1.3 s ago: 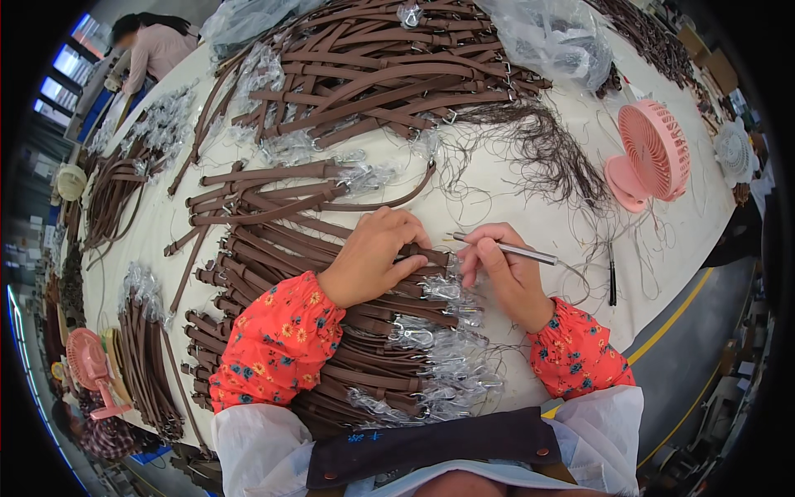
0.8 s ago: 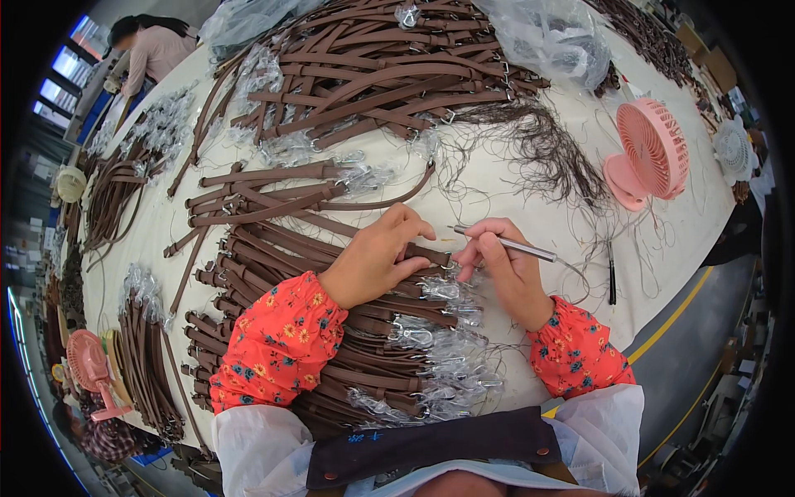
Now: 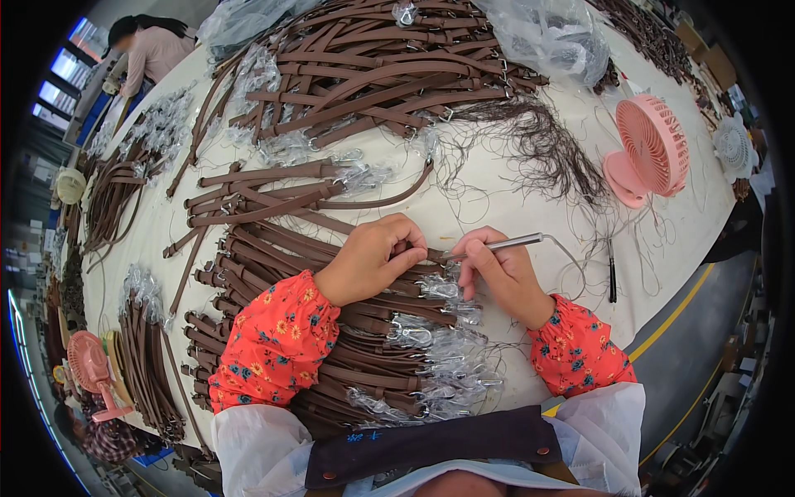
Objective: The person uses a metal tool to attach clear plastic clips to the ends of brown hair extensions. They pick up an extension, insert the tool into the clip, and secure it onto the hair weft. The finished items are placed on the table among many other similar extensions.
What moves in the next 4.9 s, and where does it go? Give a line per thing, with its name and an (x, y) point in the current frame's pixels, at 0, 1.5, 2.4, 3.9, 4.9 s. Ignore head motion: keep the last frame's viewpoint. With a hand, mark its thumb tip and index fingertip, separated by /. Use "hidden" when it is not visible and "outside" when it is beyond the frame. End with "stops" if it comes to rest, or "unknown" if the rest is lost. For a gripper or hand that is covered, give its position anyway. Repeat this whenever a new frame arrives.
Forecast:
silver corded pen-shaped tool: (499, 245) (501, 242) (482, 268) (512, 232) hidden
brown strap with metal clasp: (330, 224) (330, 222) (306, 247) hidden hidden
brown strap with metal clasp: (354, 205) (354, 205) (354, 205) (340, 229) (341, 229)
right hand: (473, 244)/(457, 255) (477, 236)/(459, 250) (457, 265)/(443, 256) (496, 222)/(474, 210) unknown

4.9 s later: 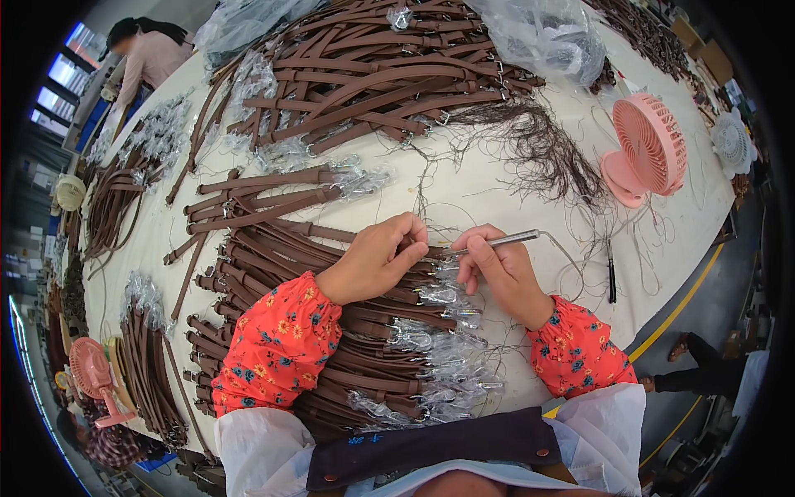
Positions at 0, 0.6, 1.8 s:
left hand: (424, 250)/(420, 243) (425, 261)/(442, 249) (425, 271)/(421, 266)

